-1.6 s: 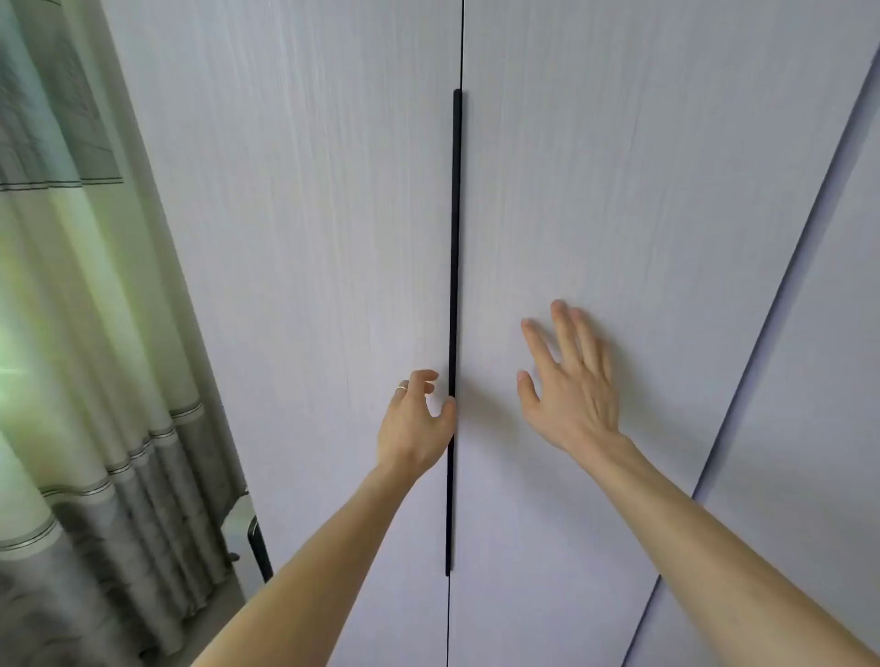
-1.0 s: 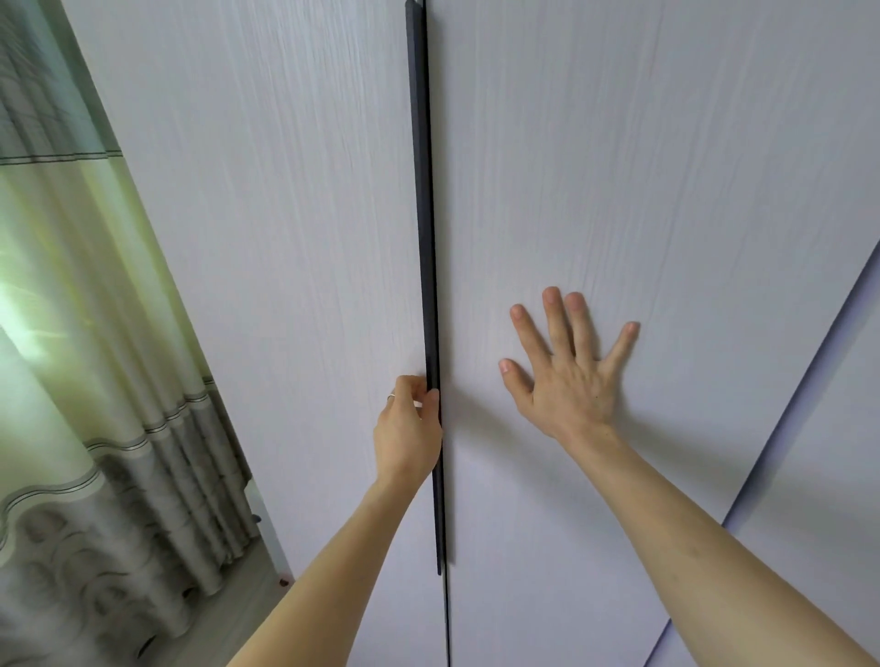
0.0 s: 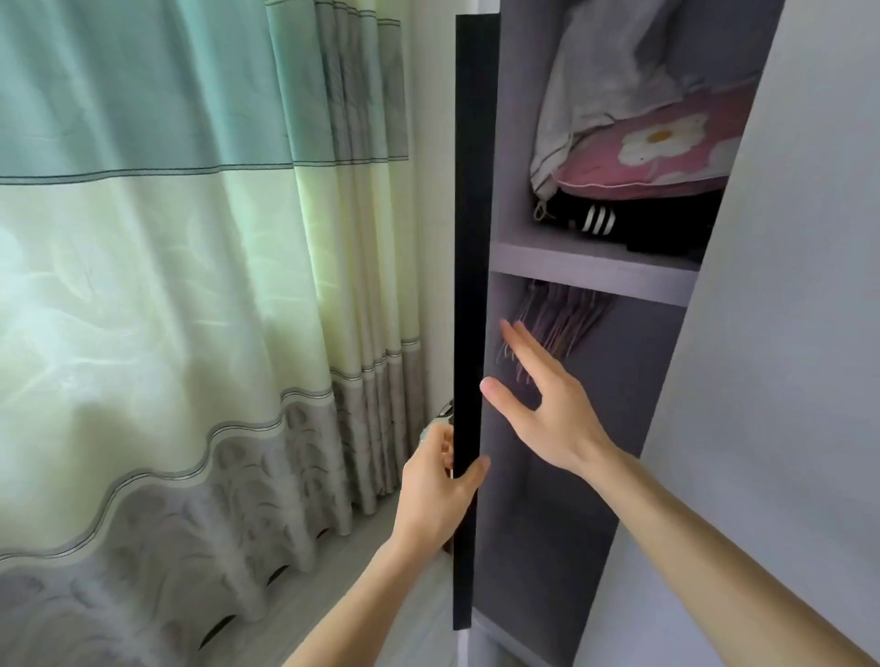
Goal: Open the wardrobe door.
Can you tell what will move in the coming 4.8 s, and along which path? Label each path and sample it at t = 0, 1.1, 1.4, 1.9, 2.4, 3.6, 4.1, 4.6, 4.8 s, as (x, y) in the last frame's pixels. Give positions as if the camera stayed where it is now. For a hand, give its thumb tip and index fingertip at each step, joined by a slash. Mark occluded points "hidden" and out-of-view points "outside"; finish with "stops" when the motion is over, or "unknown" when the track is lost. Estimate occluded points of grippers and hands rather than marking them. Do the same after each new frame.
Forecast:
wardrobe door with long black handle: (476, 323) (383, 290) (364, 286) stops
plain wardrobe door without handle: (777, 358) (777, 358) (777, 358) (777, 358) outside outside outside outside outside
left hand: (485, 459)/(466, 455) (302, 423)/(287, 377) (368, 420)/(361, 366) (619, 363)/(613, 332) (693, 343)/(678, 338) (810, 565)/(810, 523) outside outside outside
right hand: (488, 382)/(504, 320) (293, 341)/(316, 291) (431, 389)/(443, 342) (735, 349)/(759, 315) (788, 295)/(852, 238) outside outside unknown

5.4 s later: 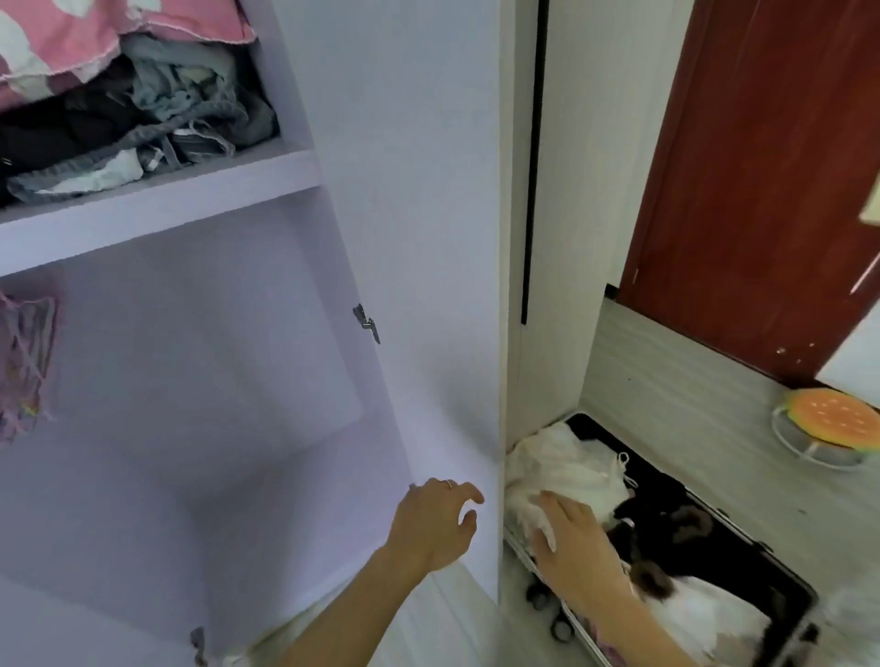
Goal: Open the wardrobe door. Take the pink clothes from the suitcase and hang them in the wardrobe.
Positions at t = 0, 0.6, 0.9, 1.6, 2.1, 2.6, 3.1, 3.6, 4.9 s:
pink checked pleated skirt: hidden (629, 632) (629, 632) (621, 615) (638, 605) (761, 511) (844, 448) (762, 435) (728, 434)
left hand: (476, 500)/(486, 485) (586, 574)/(597, 568) (638, 550)/(644, 546) (588, 613)/(597, 582) (600, 592)/(602, 580) (718, 541)/(727, 518) (738, 418)/(717, 403) (712, 324)/(726, 325) (663, 361)/(656, 359)
right hand: (538, 525)/(529, 493) (671, 657)/(671, 627) (732, 608)/(737, 591) (627, 615)/(639, 605) (657, 601)/(658, 610) (817, 461)/(815, 479) outside (867, 389)/(845, 431) (840, 357)/(833, 340)

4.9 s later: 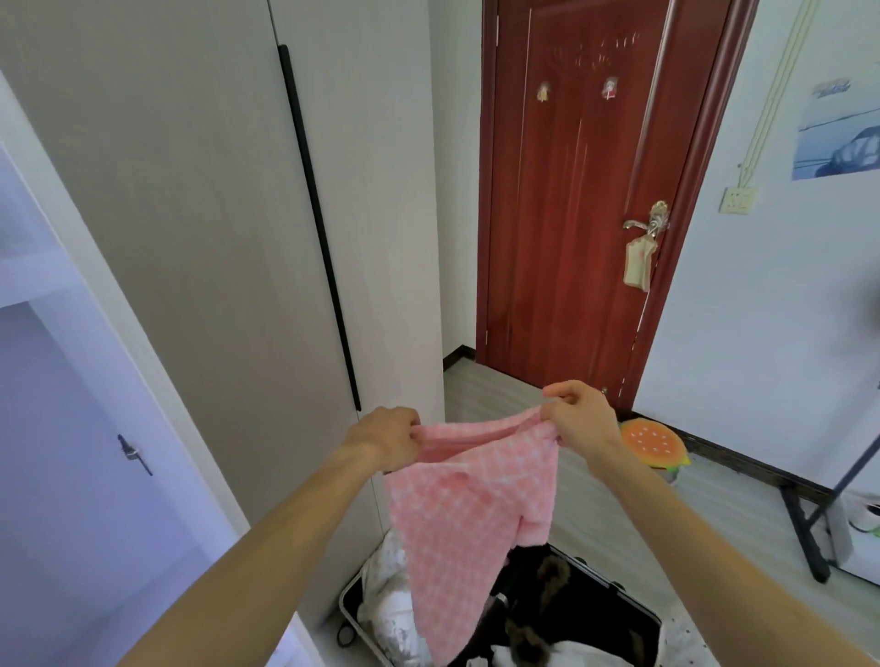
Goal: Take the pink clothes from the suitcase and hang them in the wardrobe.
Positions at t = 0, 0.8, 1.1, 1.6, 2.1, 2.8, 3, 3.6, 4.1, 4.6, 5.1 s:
pink checked pleated skirt: (470, 509) outside outside outside outside outside outside outside outside outside outside
left hand: (418, 440)/(417, 436) (201, 650)/outside outside outside outside outside outside outside unknown
right hand: (546, 411)/(540, 395) (415, 589)/(394, 582) outside outside outside outside outside outside outside outside outside

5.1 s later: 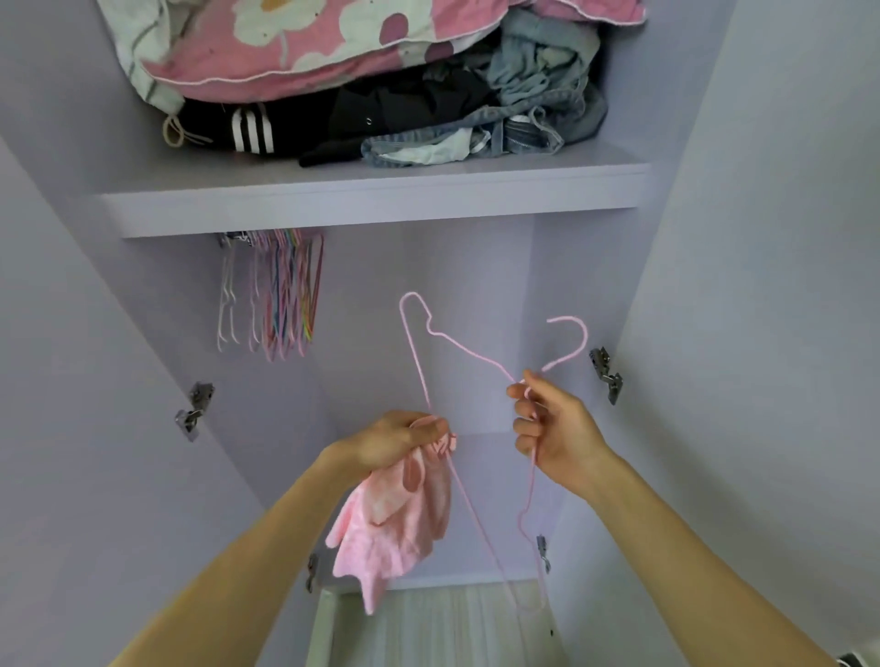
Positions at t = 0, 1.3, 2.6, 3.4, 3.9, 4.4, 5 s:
pink checked pleated skirt: (396, 516) (422, 481) (453, 466) (490, 467) (457, 466) (426, 465) (395, 446)
pink wire hanger: (495, 413) (544, 393) (493, 366) (492, 401) (461, 364) (428, 356) (374, 357)
left hand: (445, 424)/(449, 443) (338, 410)/(353, 408) (349, 326)/(367, 334) (323, 378)/(346, 378) (435, 353)/(431, 374) (407, 335)/(404, 352) (398, 320)/(394, 343)
right hand: (519, 377)/(514, 398) (531, 372)/(526, 383) (535, 350)/(550, 374) (493, 363)/(520, 384) (484, 339)/(486, 353) (523, 398)/(536, 426) (518, 425)/(519, 427)

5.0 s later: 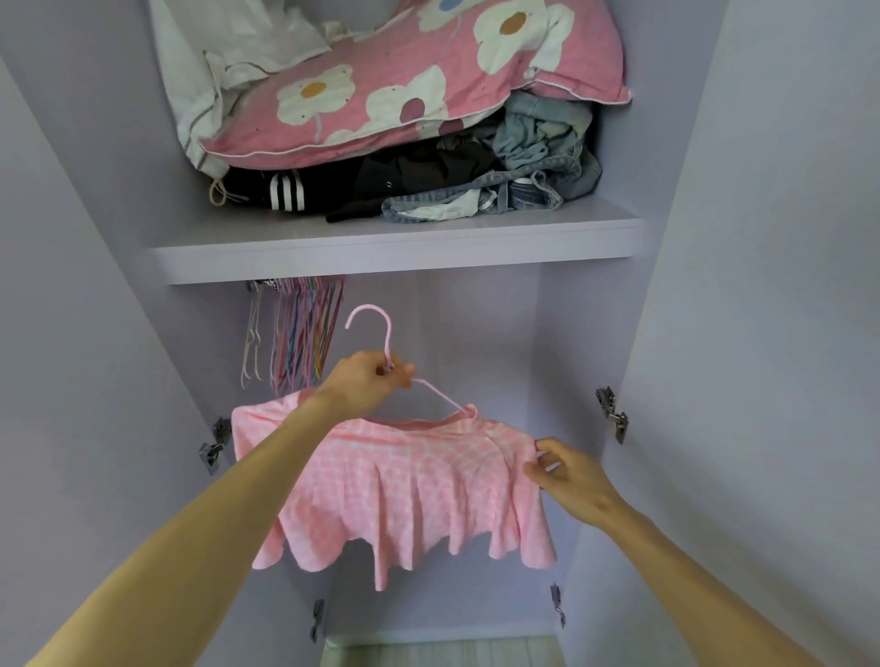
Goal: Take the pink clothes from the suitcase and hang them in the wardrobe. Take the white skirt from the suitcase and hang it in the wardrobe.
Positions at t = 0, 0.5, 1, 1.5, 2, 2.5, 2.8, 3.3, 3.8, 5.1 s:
pink checked pleated skirt: (406, 481) (407, 482) (444, 499) (494, 506) (553, 426) (549, 362) (551, 362) (579, 375) (553, 344) (553, 344)
pink wire hanger: (388, 396) (372, 398) (423, 407) (473, 390) (544, 318) (555, 267) (557, 271) (579, 278) (562, 276) (562, 276)
left hand: (410, 362)/(406, 383) (389, 366)/(388, 389) (445, 372)/(442, 394) (459, 321)/(459, 289) (480, 269)/(484, 230) (476, 266)/(482, 235) (474, 264)/(480, 233) (473, 270)/(480, 234) (471, 327)/(475, 283) outside
right hand: (524, 463)/(525, 465) (547, 455)/(543, 457) (499, 434)/(512, 447) (537, 399)/(553, 417) (546, 334)/(548, 340) (542, 304)/(546, 310) (542, 307)/(550, 312) (558, 319)/(585, 306) (561, 382)/(563, 371) outside

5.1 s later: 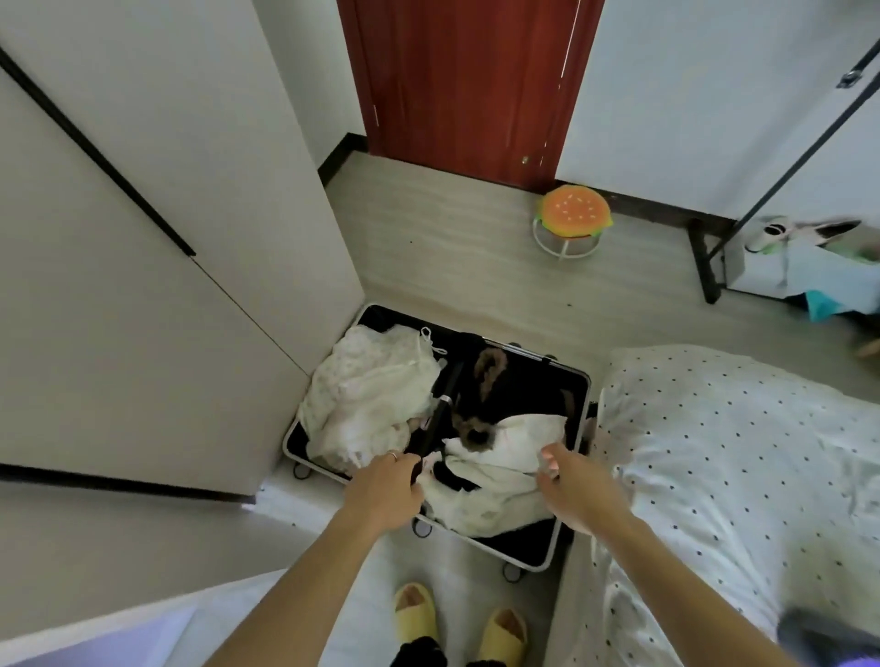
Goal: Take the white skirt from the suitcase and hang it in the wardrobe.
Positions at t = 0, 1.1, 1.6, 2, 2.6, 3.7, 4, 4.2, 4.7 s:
white skirt: (516, 447) (516, 447) (498, 452) (508, 391) (530, 348) outside outside outside hidden
left hand: (416, 477)/(420, 458) (447, 485)/(440, 460) (438, 489)/(431, 465) (456, 428)/(442, 392) (443, 303)/(438, 283) outside outside outside outside
right hand: (540, 468)/(539, 449) (500, 465)/(504, 444) (496, 456)/(498, 462) (541, 364)/(543, 369) (676, 201)/(678, 184) outside outside outside unknown

